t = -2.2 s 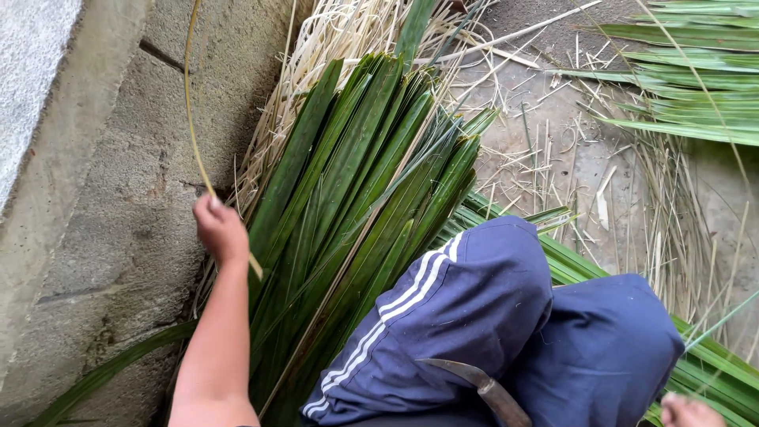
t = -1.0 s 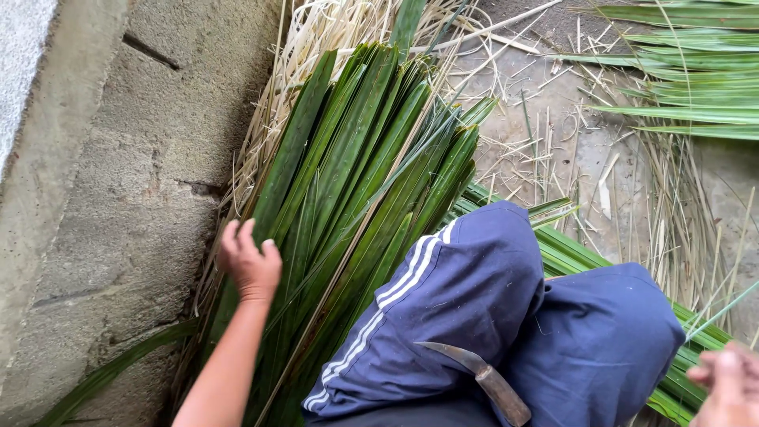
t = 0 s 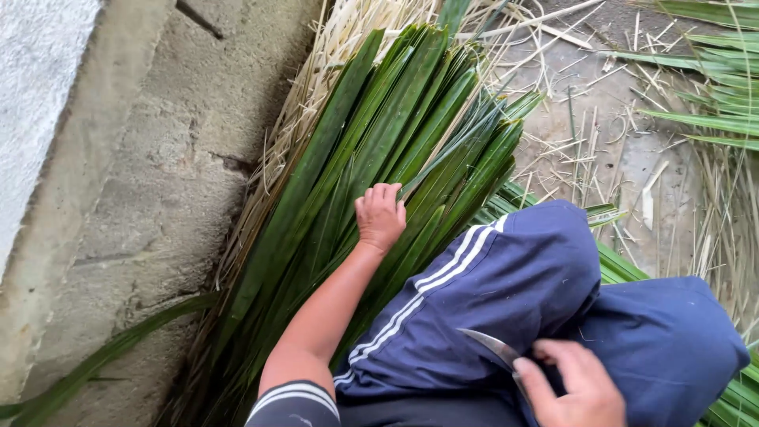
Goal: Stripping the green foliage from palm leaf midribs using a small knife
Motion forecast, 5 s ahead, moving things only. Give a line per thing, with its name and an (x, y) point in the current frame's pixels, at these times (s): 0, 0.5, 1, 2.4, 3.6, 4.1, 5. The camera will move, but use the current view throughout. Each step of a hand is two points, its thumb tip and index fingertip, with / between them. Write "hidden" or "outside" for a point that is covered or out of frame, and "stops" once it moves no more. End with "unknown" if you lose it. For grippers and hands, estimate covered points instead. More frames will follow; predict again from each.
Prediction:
small curved knife: (510, 358) (558, 329) (612, 175) (536, 176) (565, 177) (537, 179) (532, 182)
thin palm midrib: (401, 193) (403, 193) (414, 192) (530, 163) (479, 215) (506, 172) (521, 175)
left hand: (398, 204)/(395, 185) (394, 198)/(395, 191) (403, 202)/(411, 202) (520, 173)/(529, 177) (460, 229)/(468, 227) (496, 181)/(503, 177) (510, 189)/(515, 182)
right hand: (523, 368)/(536, 349) (558, 342)/(549, 333) (614, 154)/(607, 147) (542, 185)/(529, 163) (562, 185)/(558, 168) (545, 187)/(534, 167) (540, 189)/(529, 167)

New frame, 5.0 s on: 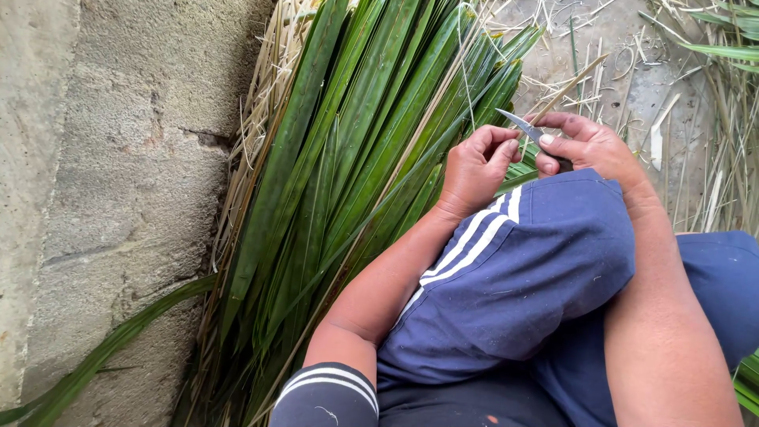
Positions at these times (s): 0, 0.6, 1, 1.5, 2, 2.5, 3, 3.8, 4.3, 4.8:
small curved knife: (537, 136) (546, 133) (550, 130) (589, 106) (555, 126) (553, 132) (550, 133) (547, 135) (546, 138) (545, 128)
thin palm midrib: (523, 130) (500, 165) (492, 171) (491, 149) (541, 118) (535, 133) (525, 145) (492, 175) (482, 185) (506, 138)
left hand: (512, 148)/(517, 139) (492, 176)/(497, 170) (482, 184)/(487, 176) (477, 164)/(486, 153) (535, 126)/(540, 123) (527, 141)/(532, 136) (515, 155)/(522, 149) (484, 186)/(488, 178) (471, 196)/(477, 189) (494, 150)/(502, 139)
right hand: (546, 145)/(532, 120) (554, 144)/(547, 127) (561, 136)/(558, 122) (594, 116)/(589, 96) (561, 132)/(550, 105) (561, 134)/(551, 120) (560, 138)/(552, 124) (558, 140)/(552, 126) (556, 143)/(550, 128) (554, 137)/(539, 113)

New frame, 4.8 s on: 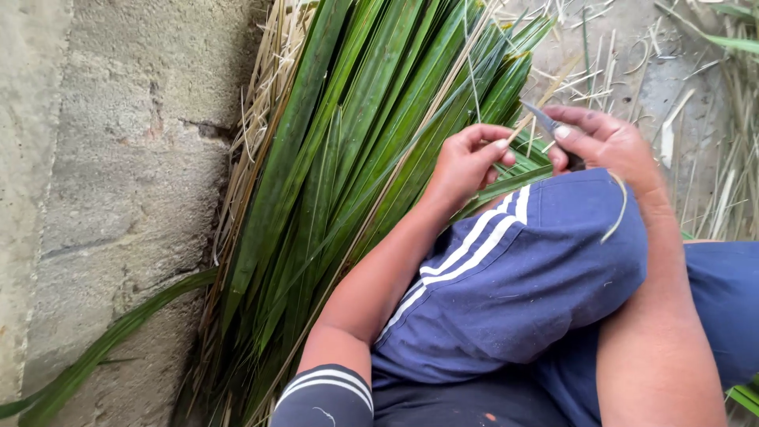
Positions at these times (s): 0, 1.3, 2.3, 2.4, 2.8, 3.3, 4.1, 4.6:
thin palm midrib: (512, 138) (528, 145) (471, 176) (475, 167) (530, 135) (540, 130) (533, 138) (526, 142)
left hand: (500, 150)/(508, 138) (515, 152)/(526, 143) (460, 184)/(468, 180) (466, 175)/(471, 167) (519, 141)/(528, 139) (532, 135)/(535, 134) (521, 144)/(527, 143) (513, 150)/(519, 147)

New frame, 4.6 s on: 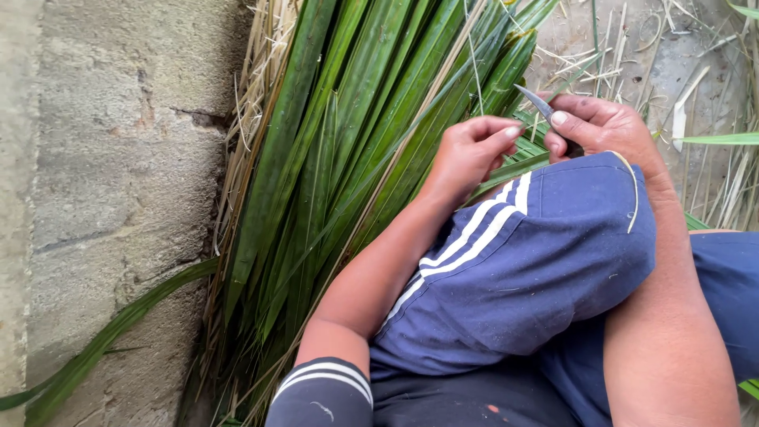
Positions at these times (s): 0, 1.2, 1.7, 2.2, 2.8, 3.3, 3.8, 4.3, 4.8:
small curved knife: (550, 115) (563, 106) (554, 112) (560, 109) (558, 108) (558, 110) (570, 102) (552, 113) (552, 116)
thin palm midrib: (524, 126) (482, 170) (538, 116) (519, 139) (493, 139) (536, 126) (500, 156) (530, 122) (521, 134)
left hand: (511, 134)/(518, 132) (468, 176)/(476, 176) (527, 121)/(539, 123) (505, 148)/(519, 146) (484, 147)/(493, 141) (524, 139)/(532, 131) (488, 166)/(497, 161) (519, 132)/(528, 124) (511, 143)/(518, 137)
right hand: (560, 121)/(546, 103) (568, 111)/(557, 89) (562, 121)/(546, 100) (566, 115)/(554, 107) (565, 115)/(554, 93) (568, 116)/(563, 108) (577, 104)/(562, 92) (560, 125)/(544, 100) (560, 122)/(548, 107)

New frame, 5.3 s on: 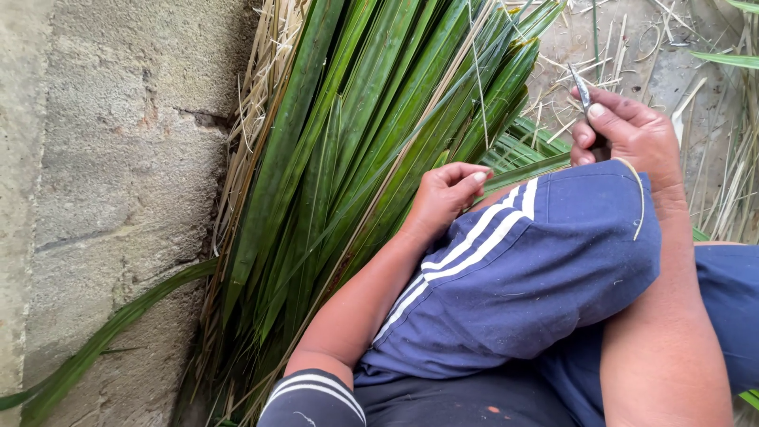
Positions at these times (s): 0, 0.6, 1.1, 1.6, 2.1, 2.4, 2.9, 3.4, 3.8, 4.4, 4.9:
small curved knife: (588, 107) (552, 123) (557, 119) (558, 124) (554, 123) (551, 129) (549, 129) (548, 130) (576, 124) (561, 122) (562, 125)
thin palm midrib: (491, 171) (539, 131) (524, 147) (501, 168) (514, 141) (535, 132) (515, 150) (499, 168) (486, 176) (494, 156) (543, 116)
left hand: (482, 176)/(490, 172) (528, 142)/(536, 139) (513, 163)/(519, 155) (490, 181)/(497, 171) (504, 154)/(512, 154) (523, 145)/(530, 143) (505, 167)/(511, 161) (488, 182)/(496, 176) (469, 193)/(474, 189) (482, 170)/(490, 165) (536, 124)/(542, 123)
right hand: (590, 111)/(581, 93) (561, 131)/(547, 121) (565, 127)/(558, 119) (564, 129)/(554, 118) (565, 131)/(551, 108) (561, 136)/(548, 119) (561, 137)/(554, 123) (560, 138)/(558, 122) (587, 120)/(587, 105) (568, 132)/(554, 106) (570, 132)/(554, 104)

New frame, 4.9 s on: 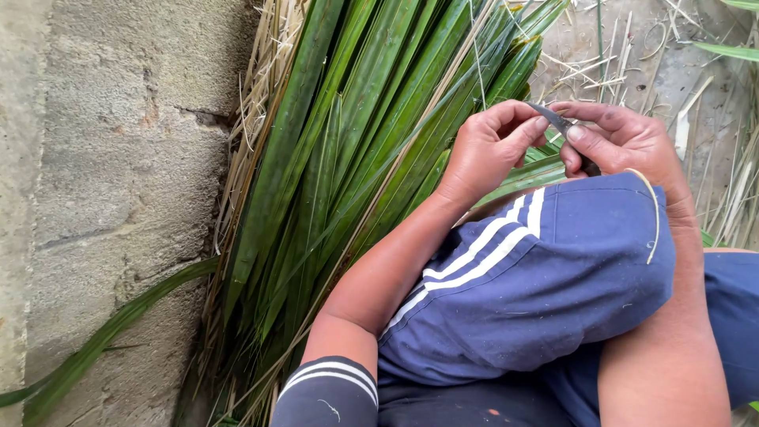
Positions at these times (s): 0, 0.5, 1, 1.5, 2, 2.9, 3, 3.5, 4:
small curved knife: (566, 128) (559, 133) (552, 144) (562, 135) (569, 125) (588, 118) (613, 109) (582, 117) (570, 127)
thin palm midrib: (547, 119) (542, 128) (534, 140) (510, 189) (545, 120) (554, 121) (538, 121) (555, 128) (562, 116)
left hand: (540, 127)/(546, 126) (537, 132)/(548, 127) (528, 144)/(538, 143) (506, 183)/(509, 184) (533, 126)/(543, 120) (543, 128)/(551, 115) (533, 126)/(541, 116) (542, 128)/(547, 133) (549, 124)/(558, 126)
right hand: (574, 136)/(558, 107) (570, 143)/(546, 109) (564, 152)/(540, 125) (571, 143)/(549, 116) (576, 137)/(558, 97) (596, 125)/(586, 91) (613, 119)/(605, 83) (591, 124)/(578, 100) (578, 135)/(561, 108)

